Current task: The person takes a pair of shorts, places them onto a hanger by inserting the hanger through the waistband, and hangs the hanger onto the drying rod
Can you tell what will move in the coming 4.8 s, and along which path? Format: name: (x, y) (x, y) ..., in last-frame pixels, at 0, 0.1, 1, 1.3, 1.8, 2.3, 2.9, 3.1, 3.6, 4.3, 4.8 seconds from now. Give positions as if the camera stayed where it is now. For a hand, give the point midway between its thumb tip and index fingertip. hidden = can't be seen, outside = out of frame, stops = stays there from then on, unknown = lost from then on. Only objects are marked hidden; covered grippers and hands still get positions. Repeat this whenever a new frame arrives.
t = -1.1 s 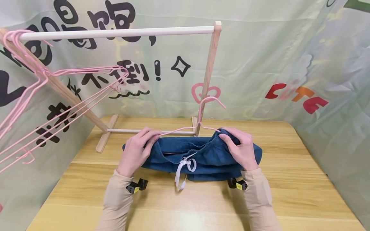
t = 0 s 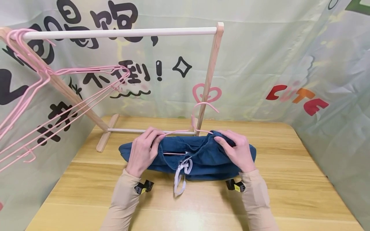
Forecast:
blue shorts with white drawstring: (192, 159) (190, 158) (179, 150) (177, 148) (175, 147) (179, 153) (187, 153) (186, 153) (179, 152) (160, 145) (143, 137)
pink hanger: (193, 133) (189, 132) (164, 122) (155, 117) (154, 117) (169, 125) (183, 122) (182, 122) (175, 118) (148, 111) (126, 105)
left hand: (167, 136) (164, 134) (139, 126) (131, 124) (128, 125) (143, 128) (143, 131) (143, 130) (131, 125) (102, 122) (79, 123)
right hand: (219, 136) (222, 135) (245, 128) (248, 129) (244, 126) (233, 135) (250, 130) (248, 130) (247, 127) (237, 126) (237, 126)

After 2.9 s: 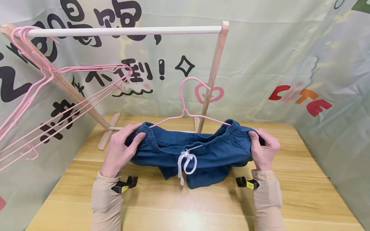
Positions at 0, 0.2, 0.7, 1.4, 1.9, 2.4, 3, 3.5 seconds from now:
blue shorts with white drawstring: (190, 153) (189, 153) (182, 152) (163, 145) (146, 136) (133, 132) (119, 119) (115, 114)
pink hanger: (186, 122) (185, 121) (178, 117) (150, 110) (129, 103) (114, 97) (104, 78) (101, 72)
left hand: (146, 130) (145, 129) (134, 124) (105, 120) (82, 121) (68, 118) (58, 101) (58, 95)
right hand: (253, 131) (252, 130) (250, 127) (240, 126) stops

